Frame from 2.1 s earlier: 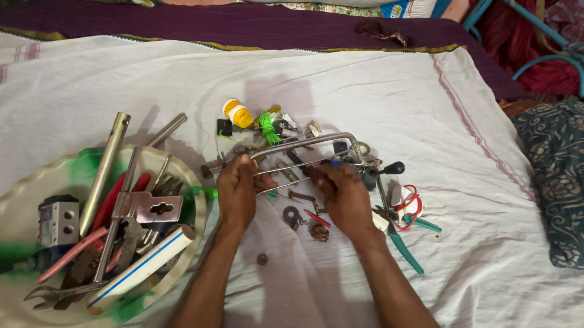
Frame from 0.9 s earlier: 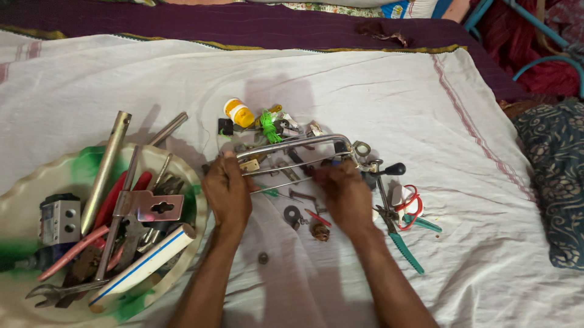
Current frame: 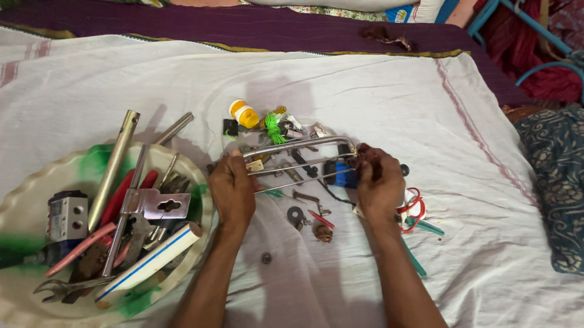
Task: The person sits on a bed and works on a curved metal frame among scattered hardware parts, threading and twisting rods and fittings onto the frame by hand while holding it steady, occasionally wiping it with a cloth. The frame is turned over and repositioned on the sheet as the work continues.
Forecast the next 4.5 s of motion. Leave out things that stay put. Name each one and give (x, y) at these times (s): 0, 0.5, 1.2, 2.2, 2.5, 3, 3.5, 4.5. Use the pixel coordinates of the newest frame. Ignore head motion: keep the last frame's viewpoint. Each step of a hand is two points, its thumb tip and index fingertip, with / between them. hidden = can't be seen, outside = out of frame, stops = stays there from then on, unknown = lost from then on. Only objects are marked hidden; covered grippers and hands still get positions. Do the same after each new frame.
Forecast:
curved chrome metal frame: (294, 162) (294, 163) (294, 162) (299, 164) (301, 165) (306, 167) stops
small maroon wiping cloth: (363, 159) (365, 166) (336, 171) (349, 157) (365, 155) (351, 158) (343, 161) (358, 158)
left hand: (236, 152)/(250, 172) (235, 153)/(251, 170) (238, 152)/(251, 173) (245, 152)/(255, 175) (249, 154)/(256, 175) (255, 156)/(260, 177) (260, 156)/(262, 176) (261, 159)/(261, 178)
right hand: (366, 163)/(370, 152) (368, 169)/(366, 163) (350, 180)/(338, 167) (356, 167)/(354, 156) (366, 165)/(367, 161) (361, 163)/(358, 159) (348, 168)/(349, 154) (362, 160)/(360, 151)

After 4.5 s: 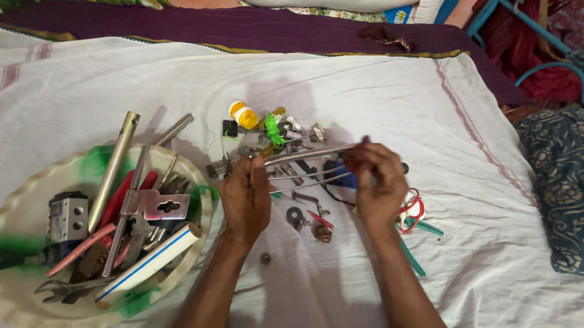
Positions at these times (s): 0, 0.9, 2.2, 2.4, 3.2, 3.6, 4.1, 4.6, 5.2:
curved chrome metal frame: (306, 168) (306, 167) (306, 167) (305, 166) (301, 164) (310, 166) (317, 167) (323, 168) (325, 171)
small maroon wiping cloth: (357, 159) (307, 184) (335, 167) (307, 178) (332, 168) (295, 183) (295, 185) (293, 187) (303, 179)
left hand: (260, 159)/(261, 179) (255, 159)/(258, 180) (256, 156)/(261, 178) (253, 156)/(260, 176) (247, 156)/(262, 173) (261, 166)/(273, 181) (270, 163)/(276, 170) (281, 170)/(285, 157) (282, 172)/(285, 165)
right hand: (361, 160)/(359, 152) (322, 192)/(311, 171) (331, 171)/(332, 162) (307, 192)/(309, 170) (336, 178)/(333, 159) (300, 192)/(297, 177) (301, 193)/(296, 176) (293, 197)/(292, 177) (305, 184)/(302, 172)

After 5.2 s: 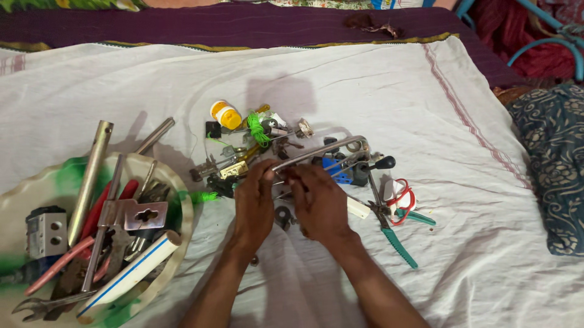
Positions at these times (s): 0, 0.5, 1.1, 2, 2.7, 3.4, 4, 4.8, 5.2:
curved chrome metal frame: (315, 167) (316, 166) (314, 168) (304, 166) (312, 166) (312, 165) (309, 165) (305, 164) (297, 161)
small maroon wiping cloth: (292, 176) (295, 175) (307, 170) (340, 170) (304, 187) (298, 191) (285, 208) (334, 184) (323, 182)
left hand: (271, 171)/(274, 163) (274, 170)/(275, 161) (270, 170)/(274, 161) (268, 168)/(271, 156) (273, 172)/(276, 161) (273, 168)/(275, 152) (270, 166)/(273, 152) (267, 166)/(268, 150) (249, 158)/(255, 146)
right hand: (294, 182)/(290, 170) (298, 179)/(296, 169) (310, 175)/(305, 164) (339, 171)/(341, 163) (303, 188)/(298, 181) (295, 193)/(291, 182) (285, 203)/(284, 192) (335, 178)/(331, 169) (325, 179)/(324, 172)

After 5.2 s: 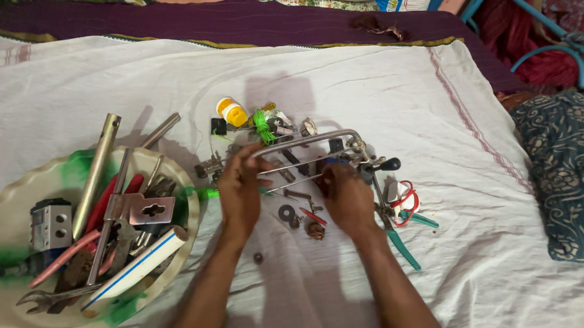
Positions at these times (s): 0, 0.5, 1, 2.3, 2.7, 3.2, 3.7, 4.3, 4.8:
small maroon wiping cloth: (326, 182) (320, 184) (343, 170) (359, 164) (353, 156) (348, 153) (346, 156) (317, 166) (310, 167)
left hand: (253, 156)/(259, 144) (234, 153)/(242, 145) (235, 153)/(243, 143) (236, 153)/(244, 145) (241, 154)/(250, 144) (243, 156)/(252, 144) (246, 158)/(254, 146) stops
right hand: (328, 179)/(327, 172) (325, 180)/(319, 170) (334, 168)/(341, 164) (360, 158)/(366, 153) (358, 156)/(357, 143) (353, 158)/(355, 146) (349, 160)/(349, 148) (327, 172)/(322, 156) (316, 176)/(313, 159)

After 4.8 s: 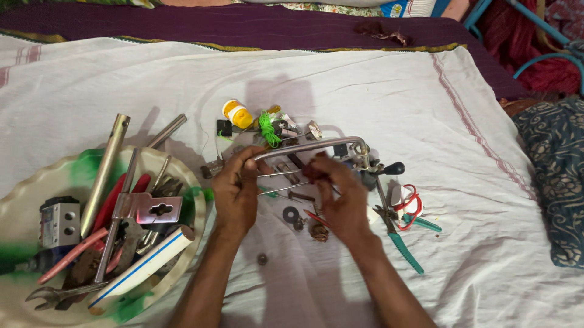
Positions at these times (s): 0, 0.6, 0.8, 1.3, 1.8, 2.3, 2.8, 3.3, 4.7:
curved chrome metal frame: (305, 164) (310, 165) (309, 165) (319, 164) (330, 161) (324, 146) (324, 143) (292, 123) (326, 132)
small maroon wiping cloth: (314, 169) (331, 165) (332, 165) (342, 158) (339, 166) (331, 169) (336, 171) (298, 219) (331, 166)
left hand: (252, 159)/(260, 149) (260, 161)/(266, 149) (260, 160)/(268, 153) (269, 165)/(278, 157) (297, 187)/(307, 184) (290, 175)/(298, 179) (282, 173)/(294, 185) (258, 158)/(275, 165) (287, 169)/(301, 178)
right hand: (320, 179)/(317, 161) (334, 171)/(334, 155) (338, 171)/(336, 156) (344, 168)/(347, 155) (345, 172)/(347, 161) (329, 174)/(327, 158) (340, 169)/(343, 157) (297, 218)/(288, 211) (337, 172)/(344, 163)

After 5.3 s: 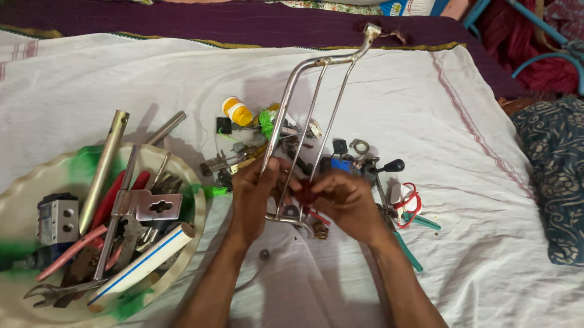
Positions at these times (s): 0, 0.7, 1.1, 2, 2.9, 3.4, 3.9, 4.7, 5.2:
curved chrome metal frame: (309, 121) (319, 123) (329, 132) (329, 163) (322, 166) (320, 166) (319, 165) (313, 165) (312, 165)
small maroon wiping cloth: (307, 192) (301, 183) (328, 168) (345, 172) (327, 161) (325, 169) (329, 168) (334, 167) (352, 161)
left hand: (273, 161)/(289, 169) (285, 164)/(298, 175) (299, 171)/(308, 174) (309, 200)/(313, 172) (293, 198)/(297, 193) (291, 197)/(295, 192) (289, 199)/(293, 192) (285, 175)/(289, 190) (289, 177)/(290, 187)
right hand: (314, 202)/(316, 193) (312, 193)/(307, 172) (332, 173)/(330, 153) (344, 172)/(341, 159) (328, 170)/(326, 162) (329, 177)/(322, 167) (299, 201)/(288, 176) (340, 168)/(332, 156) (357, 165)/(350, 151)

